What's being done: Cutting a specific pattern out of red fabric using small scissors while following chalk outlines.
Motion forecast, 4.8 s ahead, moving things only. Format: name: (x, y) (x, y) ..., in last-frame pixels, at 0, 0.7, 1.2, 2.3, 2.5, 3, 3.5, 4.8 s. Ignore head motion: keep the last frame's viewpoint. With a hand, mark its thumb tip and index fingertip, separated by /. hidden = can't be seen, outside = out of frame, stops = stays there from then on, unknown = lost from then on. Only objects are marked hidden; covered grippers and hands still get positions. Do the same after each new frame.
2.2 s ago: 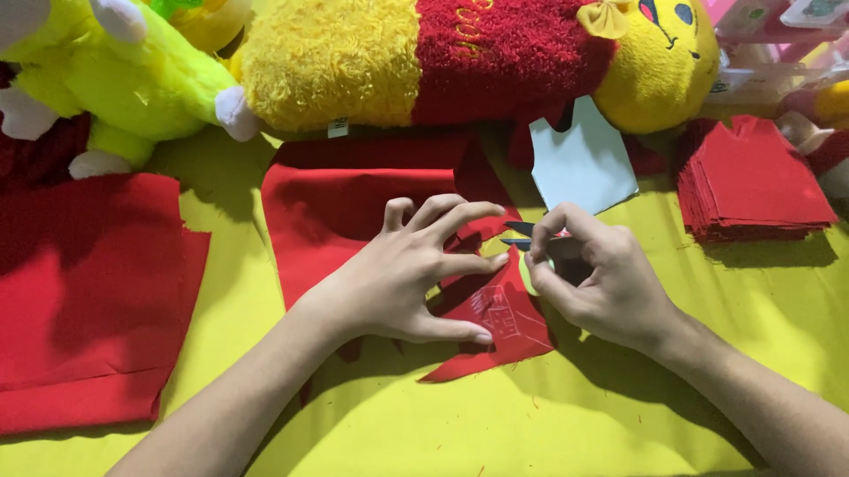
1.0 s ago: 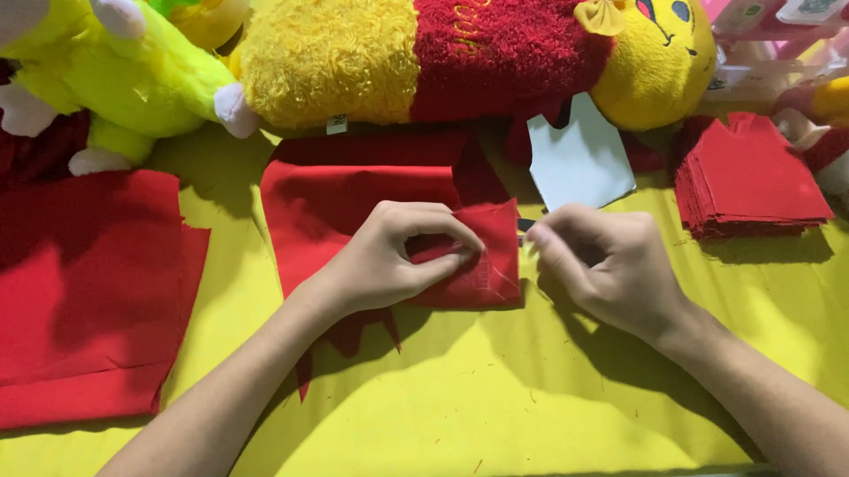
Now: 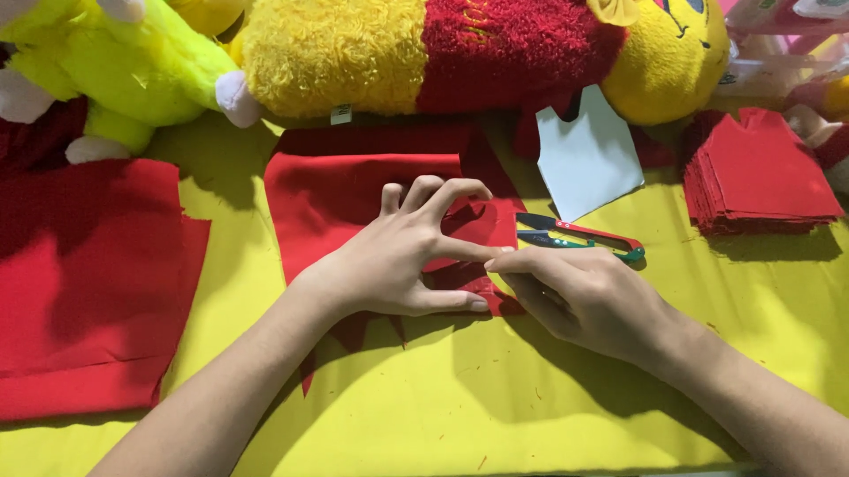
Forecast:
small chalk-marked red fabric piece: (480, 261) (480, 263) (482, 265) (484, 264) (486, 261) (475, 224) (477, 226) (465, 209)
red and green thread snips: (578, 237) (578, 237) (578, 237) (578, 237) (578, 237) (568, 246) (611, 208) (544, 224)
round yellow-green tailor's chalk: (503, 281) (496, 277) (512, 283) (562, 222) (568, 218) (563, 213) (583, 207) (583, 207)
left hand: (487, 308)/(505, 266) (490, 314)/(495, 273) (487, 311)/(508, 265) (485, 311)/(501, 257) (491, 290)/(503, 231) (455, 197)/(458, 187) (461, 209)/(448, 181) (468, 226)/(467, 195)
right hand: (508, 278)/(496, 266) (506, 278)/(495, 267) (527, 284)/(516, 271) (566, 210)/(564, 197) (570, 202)/(563, 181) (561, 254)/(556, 232) (610, 199)/(600, 193) (516, 240)/(523, 248)

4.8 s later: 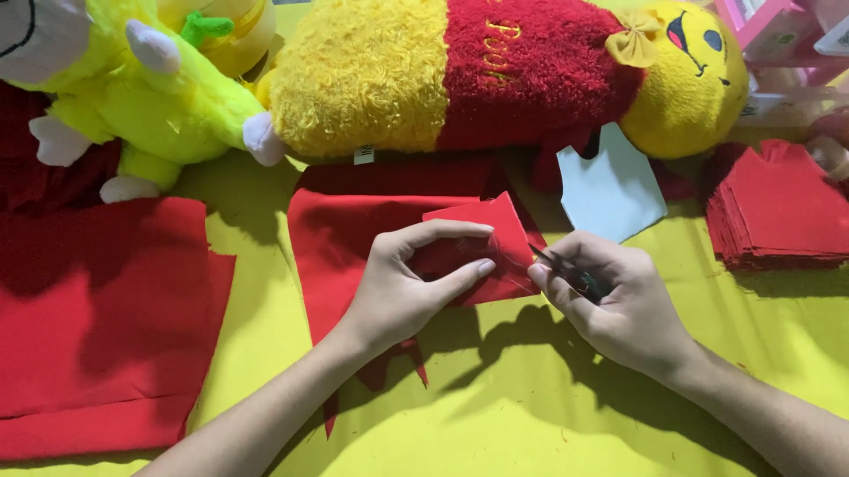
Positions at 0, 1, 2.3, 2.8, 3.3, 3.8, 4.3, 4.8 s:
small chalk-marked red fabric piece: (488, 249) (469, 237) (476, 245) (478, 247) stops
left hand: (492, 266)/(491, 235) (477, 259)/(467, 206) (488, 280)/(479, 208) (490, 284)/(482, 207) (490, 283)/(485, 207) (491, 287)/(486, 209) (495, 291)/(488, 208) (497, 292)/(491, 208)
right hand: (539, 278)/(546, 284) (555, 282)/(526, 257) (555, 279)/(529, 265) (556, 281)/(530, 260) (556, 282)/(531, 263) (553, 282)/(531, 264) (549, 283)/(525, 262) (545, 282)/(521, 274)

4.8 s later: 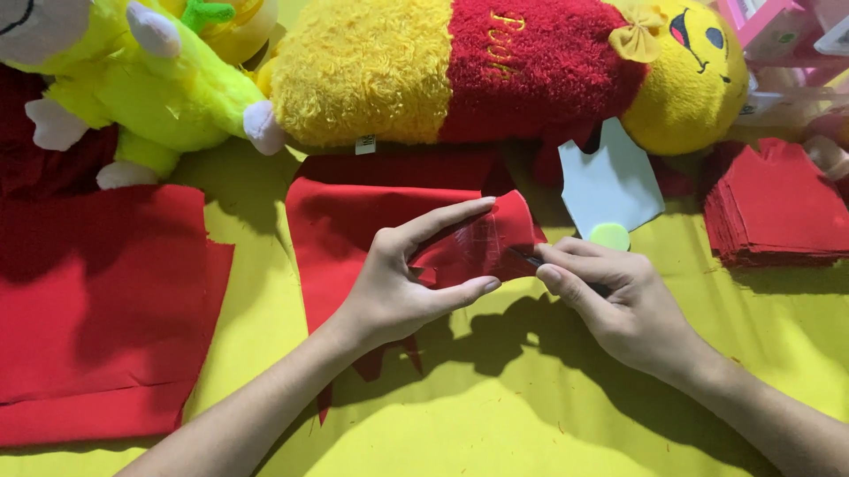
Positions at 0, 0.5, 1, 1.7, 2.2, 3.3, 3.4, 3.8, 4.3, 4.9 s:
small chalk-marked red fabric piece: (484, 241) (486, 242) (484, 243) (485, 244) (481, 238) (508, 273) (500, 263) (484, 244) (495, 249) (491, 252)
red and green thread snips: (562, 272) (561, 270) (558, 269) (557, 268) (562, 265) (586, 252) (603, 244) (579, 272) (578, 269) (577, 264)
left hand: (497, 283)/(491, 200) (499, 285)/(493, 202) (499, 285)/(493, 203) (499, 285)/(494, 202) (494, 278)/(485, 195) (504, 286)/(498, 194) (497, 271)/(483, 186) (480, 247)/(470, 179) (481, 250)/(464, 195) (480, 243)/(478, 242)
right hand: (544, 275)/(520, 267) (541, 273)/(515, 250) (539, 271)/(513, 247) (539, 270)/(510, 260) (543, 270)/(522, 256) (556, 255)/(549, 242) (581, 239)/(568, 215) (556, 283)/(543, 253) (555, 276)/(540, 246) (548, 269)/(536, 246)

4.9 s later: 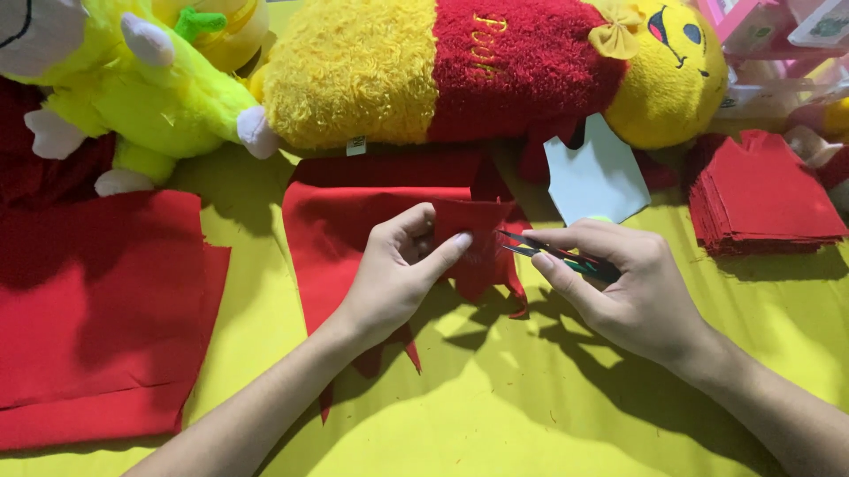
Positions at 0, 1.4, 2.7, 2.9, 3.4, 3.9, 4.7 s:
small chalk-marked red fabric piece: (480, 246) (484, 252) (484, 257) (483, 257) (482, 257) stops
red and green thread snips: (562, 256) (548, 266) stops
left hand: (469, 237)/(467, 237) (482, 258)/(483, 226) (482, 261)/(475, 220) (483, 264)/(477, 219) stops
right hand: (535, 261)/(524, 239) (532, 270)/(512, 258) (533, 275)/(515, 252) (531, 273)/(517, 262) (532, 271)/(513, 248) (532, 272)/(513, 258) (529, 272)/(522, 282)

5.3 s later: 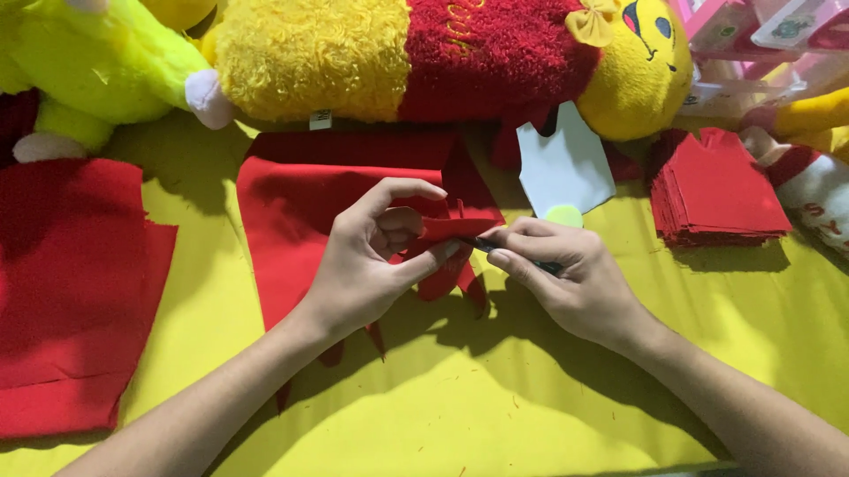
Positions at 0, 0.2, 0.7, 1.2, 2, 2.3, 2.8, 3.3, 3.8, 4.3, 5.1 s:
small chalk-marked red fabric piece: (451, 248) (448, 244) (448, 175) (465, 231) (467, 201) (477, 198) (472, 194) (466, 193) (472, 211) (461, 187) (461, 193)
red and green thread snips: (512, 254) (511, 252) (529, 195) (545, 203) (542, 201) (546, 201) (547, 197) (546, 201) (550, 177) (547, 195) (548, 204)
left hand: (456, 251)/(445, 200) (454, 246)/(442, 194) (440, 158)/(410, 105) (463, 218)/(430, 148) (474, 209)/(435, 136) (468, 204)/(468, 174) (474, 208)/(457, 142) (451, 185)/(414, 119) (462, 198)/(430, 129) (433, 175)/(404, 120) (466, 197)/(442, 132)
right hand: (496, 255)/(484, 259) (494, 252)/(486, 262) (542, 181)/(516, 215) (508, 208)/(502, 184) (508, 199)/(515, 212) (511, 198)/(513, 208) (513, 193)/(513, 204) (513, 199)/(510, 209) (515, 182)/(517, 192) (508, 201)/(517, 208) (508, 200)/(511, 196)

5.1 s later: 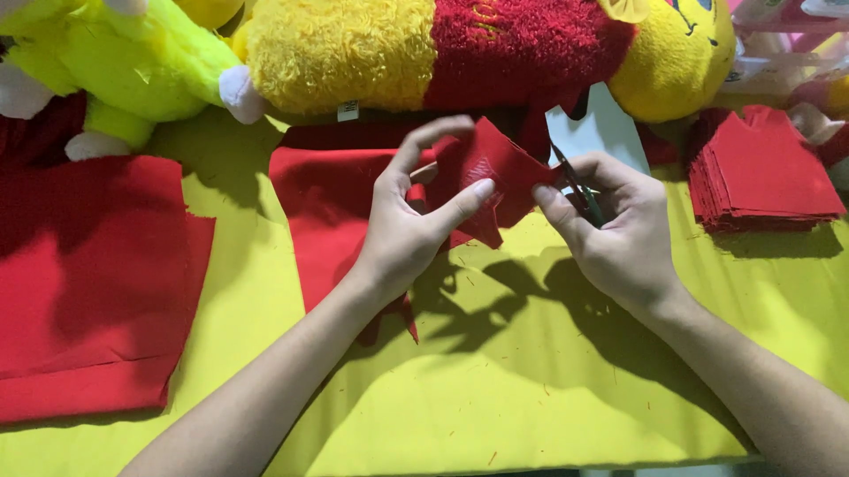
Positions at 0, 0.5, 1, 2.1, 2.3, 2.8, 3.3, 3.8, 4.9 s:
small chalk-marked red fabric piece: (488, 179) (516, 242) (492, 199) (505, 200) (506, 200) (505, 201) (506, 203) (506, 200) (493, 189)
red and green thread snips: (578, 188) (574, 209) (558, 206) (560, 202) (556, 202) (555, 204) (556, 206) (559, 199) (595, 159)
left hand: (494, 182)/(469, 117) (511, 236)/(500, 202) (492, 202)/(492, 165) (500, 220)/(504, 168) (500, 222)/(506, 169) (498, 224)/(506, 174) (502, 226)/(508, 173) (499, 220)/(504, 166) (477, 186)/(442, 103)
right hand: (537, 186)/(539, 181) (538, 207)/(536, 198) (531, 218)/(524, 186) (546, 204)/(530, 205) (544, 204)/(546, 225) (541, 204)/(574, 234) (541, 210)/(532, 218) (547, 203)/(527, 201) (548, 190)/(560, 150)

